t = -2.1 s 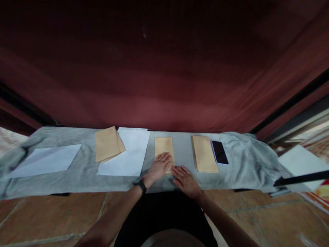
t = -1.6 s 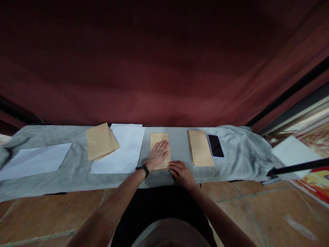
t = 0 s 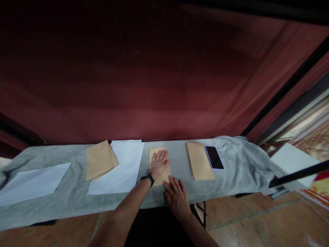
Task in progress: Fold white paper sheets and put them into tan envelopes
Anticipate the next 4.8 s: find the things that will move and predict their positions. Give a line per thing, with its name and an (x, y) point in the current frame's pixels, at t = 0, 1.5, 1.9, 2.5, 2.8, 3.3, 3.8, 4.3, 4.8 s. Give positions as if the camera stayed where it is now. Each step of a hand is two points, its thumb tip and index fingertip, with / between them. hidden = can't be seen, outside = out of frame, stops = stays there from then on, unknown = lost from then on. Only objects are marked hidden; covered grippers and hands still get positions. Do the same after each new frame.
tan envelope: (160, 165) (161, 162) (167, 165) (163, 165) stops
left hand: (168, 161)/(168, 153) (159, 175)/(153, 161) (165, 178)/(159, 169) (154, 180)/(157, 171) (167, 168)/(166, 160) (173, 166)/(172, 157) (175, 177)/(175, 167) (175, 198)/(176, 182) (174, 201)/(177, 183)
right hand: (166, 193)/(164, 183) (166, 183)/(165, 177) (169, 179)/(169, 183) (173, 190)/(170, 181) (174, 191)/(170, 182) (175, 191)/(171, 182) (176, 190)/(171, 183) (176, 178)/(170, 175) (168, 161)/(166, 155)

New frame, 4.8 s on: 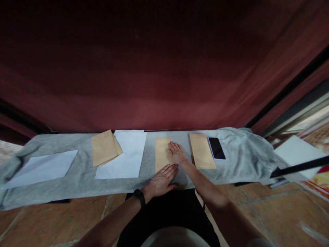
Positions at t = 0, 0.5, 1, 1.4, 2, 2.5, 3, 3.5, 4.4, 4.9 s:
left hand: (176, 187)/(179, 171) (176, 189)/(179, 171) (177, 190)/(179, 172) (176, 188)/(178, 172) (174, 187)/(177, 173) (175, 188)/(176, 172) (175, 192)/(176, 174) (175, 193)/(174, 173) (171, 175)/(172, 164) (176, 153)/(175, 144)
right hand: (170, 150)/(169, 145) (171, 143)/(174, 142) (172, 146)/(172, 144) (169, 149)/(169, 142) (162, 150)/(164, 143) (172, 160)/(172, 152) (177, 182)/(174, 169) (177, 183)/(174, 171) (175, 182)/(172, 173) (175, 182)/(172, 172)

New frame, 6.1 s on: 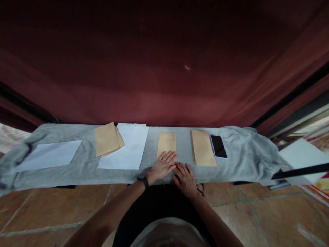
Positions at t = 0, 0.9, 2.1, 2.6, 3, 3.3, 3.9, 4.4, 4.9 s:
left hand: (175, 167)/(178, 157) (172, 184)/(174, 165) (163, 179)/(166, 164) (164, 178)/(168, 167) (163, 179)/(165, 167) (165, 176)/(166, 166) (168, 177)/(170, 162) (172, 165)/(174, 156) (177, 152)/(177, 144)

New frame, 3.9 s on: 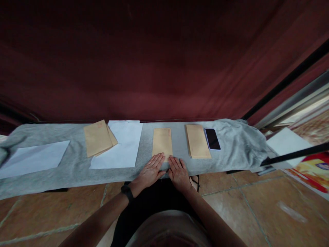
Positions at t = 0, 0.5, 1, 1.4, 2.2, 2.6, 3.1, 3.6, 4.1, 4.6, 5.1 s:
tan envelope: (162, 143) (162, 143) (162, 144) (163, 145) (162, 144) (162, 144) (163, 144) (196, 134) (198, 142) stops
left hand: (165, 172)/(165, 158) (168, 160)/(170, 151) (172, 147)/(172, 139) (173, 142)/(173, 134) (164, 170)/(165, 158) (156, 156)/(154, 151) (161, 155)/(158, 156) (186, 156)/(184, 153) (142, 161)/(136, 154) (129, 163)/(132, 159) (131, 159)/(137, 155)
right hand: (170, 170)/(168, 160) (169, 170)/(168, 160) (171, 170)/(168, 160) (171, 170)/(167, 160) (170, 170)/(167, 160) (170, 167)/(170, 157) (179, 163)/(176, 161) (199, 153)/(197, 157) (202, 155)/(199, 159) (201, 159)/(197, 162) (178, 161)/(177, 162)

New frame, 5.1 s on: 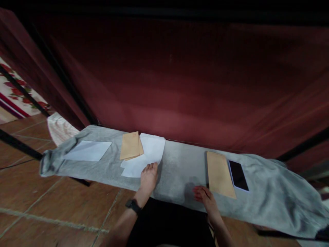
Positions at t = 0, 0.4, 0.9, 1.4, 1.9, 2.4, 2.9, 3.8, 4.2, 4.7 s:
white paper sheet: (145, 158) (169, 169) (179, 170) (178, 169) (178, 170) (177, 172) (177, 171) (175, 175) (177, 169) (178, 171)
left hand: (154, 171)/(158, 169) (181, 191)/(186, 186) (170, 181)/(169, 171) (180, 179)/(181, 170) (172, 173)/(172, 164) (175, 155)/(175, 149) (168, 169)/(167, 160) (158, 182)/(161, 178) (159, 174)/(159, 169) (161, 176)/(163, 168)
right hand: (197, 188)/(196, 190) (185, 179)/(183, 180) (193, 180)/(193, 178) (184, 176)/(182, 169) (186, 174)/(187, 165) (181, 156)/(182, 150) (189, 162)/(191, 156) (196, 191)/(193, 182) (195, 176)/(192, 178) (196, 179)/(197, 171)

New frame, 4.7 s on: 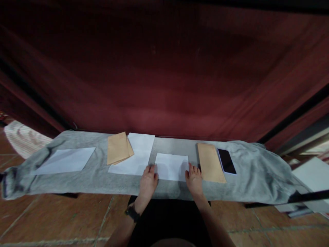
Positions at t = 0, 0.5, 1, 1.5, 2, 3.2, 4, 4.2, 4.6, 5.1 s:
left hand: (154, 174)/(155, 166) (170, 167)/(171, 159) (164, 164)/(160, 156) (166, 170)/(160, 161) (166, 170)/(160, 161) (166, 160)/(164, 153) (163, 180)/(171, 172) (162, 179)/(168, 172) (175, 178)/(173, 167) (176, 179)/(173, 167)
right hand: (189, 171)/(189, 164) (172, 165)/(173, 159) (180, 164)/(184, 157) (189, 166)/(190, 165) (188, 163)/(187, 162) (180, 163)/(184, 156) (181, 165)/(187, 157) (182, 165)/(187, 158) (175, 169)/(174, 161) (180, 170)/(182, 160)

